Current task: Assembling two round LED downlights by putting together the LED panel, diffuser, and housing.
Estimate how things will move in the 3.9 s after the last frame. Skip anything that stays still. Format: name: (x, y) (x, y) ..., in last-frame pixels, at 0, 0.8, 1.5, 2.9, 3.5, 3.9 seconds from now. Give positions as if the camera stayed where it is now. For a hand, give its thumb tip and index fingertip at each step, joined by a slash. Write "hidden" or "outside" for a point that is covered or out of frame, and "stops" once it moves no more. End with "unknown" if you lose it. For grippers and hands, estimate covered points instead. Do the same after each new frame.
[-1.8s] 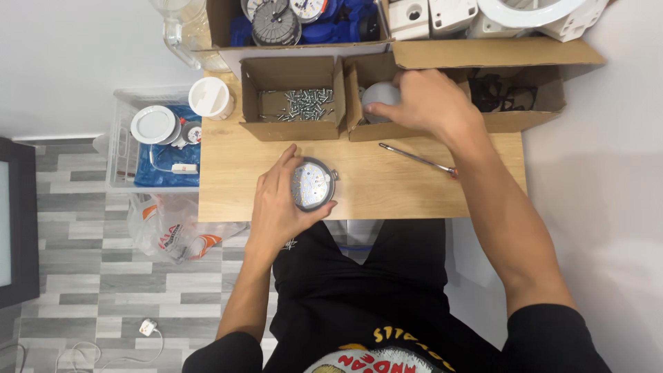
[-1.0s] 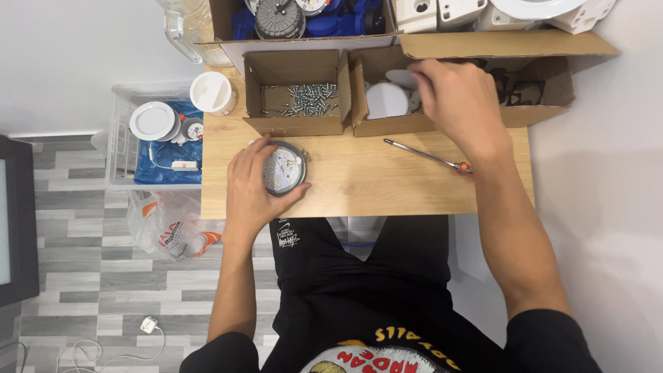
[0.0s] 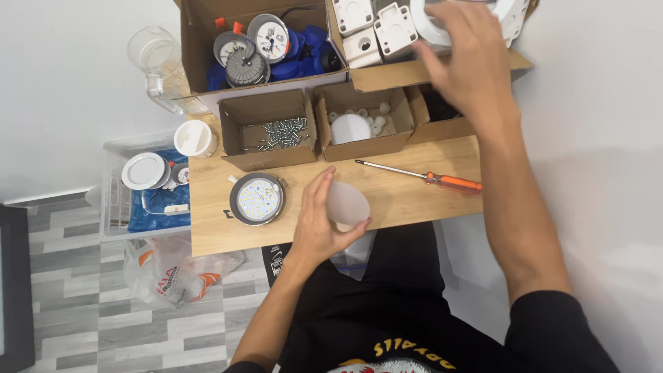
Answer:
frosted diffuser disc: (347, 203) (343, 206) (312, 232) (353, 196) stops
large white trim ring: (461, 15) (478, 37) (377, 188) (351, 194) stops
left hand: (370, 224)/(332, 178) (368, 226)/(328, 183) (346, 255)/(299, 210) (369, 231)/(353, 186) (367, 222)/(354, 187) (366, 220)/(353, 189)
right hand: (421, 49)/(430, 25) (476, 52)/(495, 33) (421, 213)/(425, 185) (394, 203)/(393, 193) stops

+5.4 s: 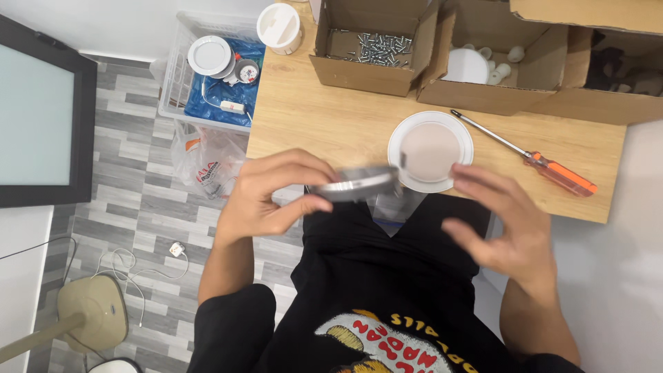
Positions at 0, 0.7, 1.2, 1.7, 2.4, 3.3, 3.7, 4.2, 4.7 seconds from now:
dark gray LED housing with white cable: (355, 183) (450, 167) (440, 150) (436, 151) (433, 150) (432, 152) stops
large white trim ring: (430, 151) (430, 151) (430, 151) (450, 144) (448, 141) (449, 139) (449, 139) (449, 140) (453, 143)
left hand: (334, 208)/(334, 194) (423, 189)/(428, 140) (422, 166)/(426, 124) (421, 185)/(430, 125) (420, 182)/(430, 126) (415, 184)/(427, 130) (412, 187)/(427, 131) (408, 184)/(423, 134) (415, 192)/(451, 138)
right hand: (448, 222)/(461, 187) (480, 173)/(492, 146) (464, 157)/(474, 137) (458, 160)/(465, 141) stops

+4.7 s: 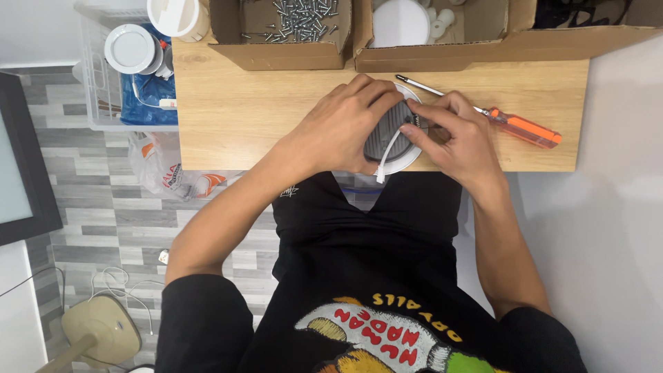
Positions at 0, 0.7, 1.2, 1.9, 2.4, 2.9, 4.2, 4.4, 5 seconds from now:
dark gray LED housing with white cable: (385, 128) (385, 136) (389, 164) (394, 171) (399, 177) (398, 182) (393, 173) (394, 177) (412, 189)
large white trim ring: (385, 127) (400, 141) (405, 169) (411, 176) (414, 185) (417, 189) (393, 195) (394, 205) (418, 222)
left hand: (371, 173)/(398, 107) (382, 191)/(397, 104) (393, 220)/(397, 124) (393, 226)/(399, 135) (403, 234)/(402, 141) (406, 236)/(401, 145) (401, 192)/(400, 136) (399, 202)/(399, 142) (422, 230)/(423, 152)
right hand: (407, 132)/(412, 110) (421, 198)/(458, 103) (394, 236)/(434, 121) (404, 242)/(429, 127) (409, 250)/(429, 126) (403, 249)/(429, 130) (382, 219)/(436, 130) (379, 217)/(438, 133) (411, 236)/(449, 125)

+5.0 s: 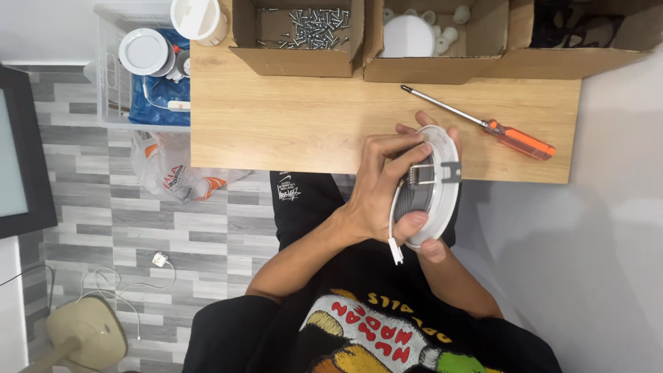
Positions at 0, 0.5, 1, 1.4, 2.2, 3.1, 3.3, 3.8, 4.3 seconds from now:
dark gray LED housing with white cable: (416, 189) (410, 186) (401, 179) (371, 166) hidden hidden hidden hidden (384, 173)
frosted diffuser disc: hidden hidden hidden (390, 167) (386, 145) (384, 147) (384, 147) (390, 141) hidden
large white trim ring: (437, 186) (430, 183) (420, 180) (388, 167) (387, 145) (384, 145) (386, 146) (390, 140) (387, 196)
left hand: (426, 226)/(429, 152) (419, 217)/(426, 149) (415, 210)/(411, 139) (357, 162)/(392, 128) (320, 129)/(379, 114) (339, 145)/(356, 126) (337, 150)/(354, 130) (343, 161)/(355, 135) (355, 209)/(364, 177)
right hand: (414, 235)/(453, 131) (424, 221)/(449, 124) (426, 235)/(436, 126) (370, 242)/(420, 136) (394, 221)/(432, 138) (420, 165)/(440, 119) (425, 164)/(441, 119) (430, 162)/(434, 125) (419, 199)/(425, 176)

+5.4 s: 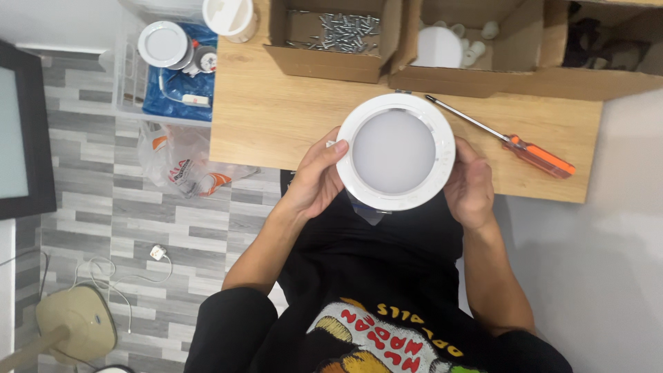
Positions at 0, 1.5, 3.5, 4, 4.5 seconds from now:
frosted diffuser disc: (394, 152) (153, 89) (168, 99) stops
large white trim ring: (395, 152) (152, 88) (168, 99) stops
left hand: (347, 150)/(365, 134) (163, 101)/(157, 101) outside unknown
right hand: (486, 163)/(438, 140) (416, 154)/(410, 152) (415, 175)/(412, 170) stops

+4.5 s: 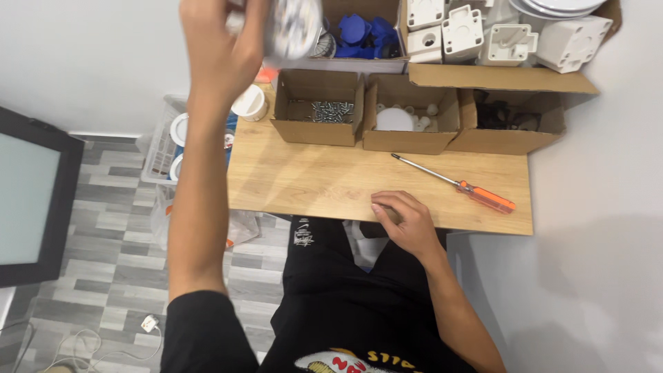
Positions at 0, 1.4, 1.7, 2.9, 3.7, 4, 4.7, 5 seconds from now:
gray LED housing with orange clips: (292, 26) (294, 166) stops
left hand: outside (277, 164)/(282, 156) (277, 164)/(282, 157) (382, 229)/(371, 176) (386, 233)/(370, 176) stops
right hand: (376, 211)/(371, 208) (536, 2)/(557, 1) unknown

